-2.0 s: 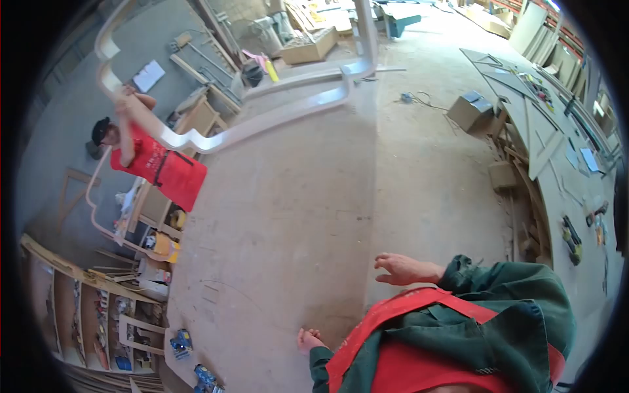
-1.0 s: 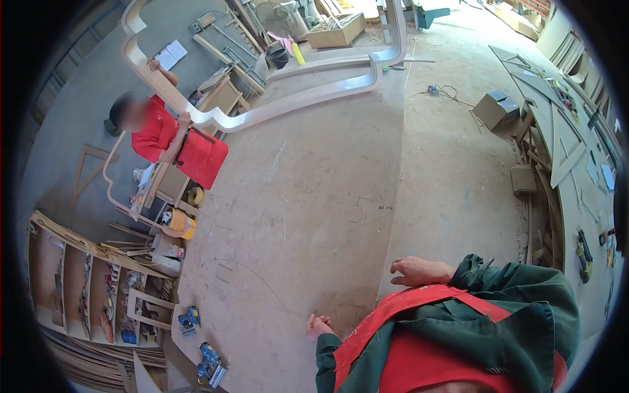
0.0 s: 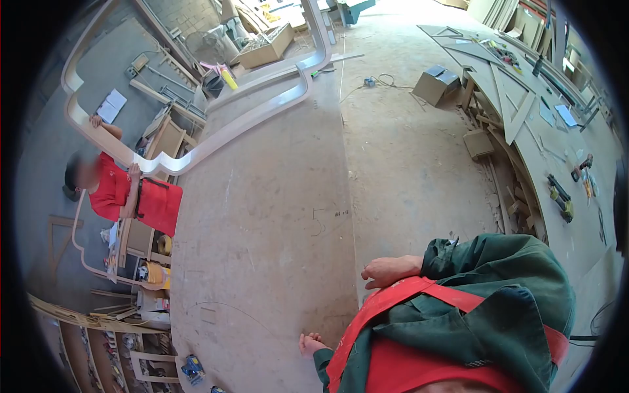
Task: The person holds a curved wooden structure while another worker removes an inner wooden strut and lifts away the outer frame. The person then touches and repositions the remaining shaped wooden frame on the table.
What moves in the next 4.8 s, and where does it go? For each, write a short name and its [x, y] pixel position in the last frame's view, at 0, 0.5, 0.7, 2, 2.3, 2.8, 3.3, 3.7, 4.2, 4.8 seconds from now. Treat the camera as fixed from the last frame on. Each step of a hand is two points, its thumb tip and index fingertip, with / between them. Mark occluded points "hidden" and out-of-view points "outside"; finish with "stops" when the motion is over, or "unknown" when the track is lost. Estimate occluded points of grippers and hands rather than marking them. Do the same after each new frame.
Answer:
left hand: [308, 337]/[302, 333] [308, 338]/[301, 333] [308, 338]/[301, 333] [305, 331]/[318, 331] [305, 331]/[317, 333] [303, 330]/[314, 330] [303, 330]/[312, 329] [301, 328]/[307, 325] [298, 327]/[302, 322] [298, 328]/[298, 323]

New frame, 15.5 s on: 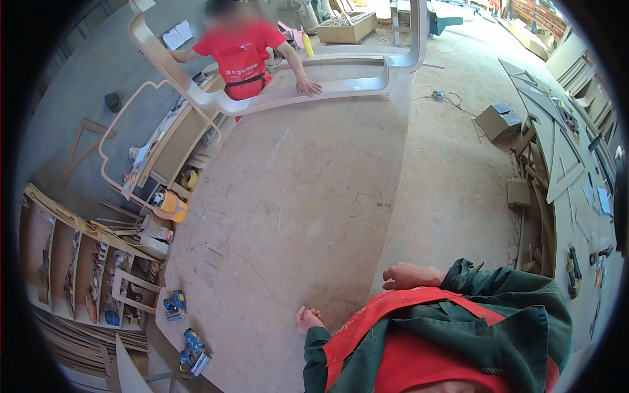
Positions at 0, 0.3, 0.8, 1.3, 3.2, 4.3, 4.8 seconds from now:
large curved wooden frame with notched corners: [273, 25] [273, 25] [273, 25] [273, 25] [285, 200] [296, 244] [301, 242]
left hand: [307, 310]/[303, 305] [307, 311]/[303, 306] [306, 311]/[303, 305] [305, 310]/[302, 304] [370, 373]/[365, 373] [334, 324]/[300, 338] [331, 327]/[292, 341]
right hand: [386, 288]/[387, 281] [387, 288]/[390, 282] [388, 288]/[393, 283] [389, 287]/[393, 282] [385, 289]/[389, 284] [377, 301]/[367, 298] [389, 302]/[388, 297]

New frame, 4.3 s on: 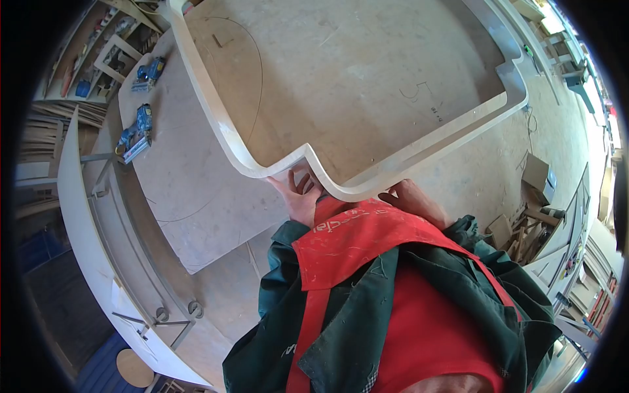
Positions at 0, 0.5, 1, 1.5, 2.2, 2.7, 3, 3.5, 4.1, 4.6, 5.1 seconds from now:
large curved wooden frame with notched corners: [344, 74] [351, 76] [344, 73] [320, 82] [338, 71] [345, 42] [348, 42] [352, 48] [355, 49] [342, 67] [340, 72]
left hand: [318, 185]/[267, 177] [314, 185]/[258, 175] [314, 186]/[259, 172] [300, 199]/[252, 177] [315, 191]/[277, 161] [308, 179]/[281, 162] [309, 180]/[267, 164] [310, 184]/[285, 164] stops
right hand: [382, 195]/[374, 184] [385, 204]/[385, 197] [376, 210]/[377, 200] [354, 235]/[358, 226] [367, 236]/[369, 230] [372, 234]/[374, 223] [373, 234]/[375, 224] [373, 232]/[378, 226] [373, 234]/[378, 229] [373, 233]/[375, 223] [374, 233]/[375, 223]

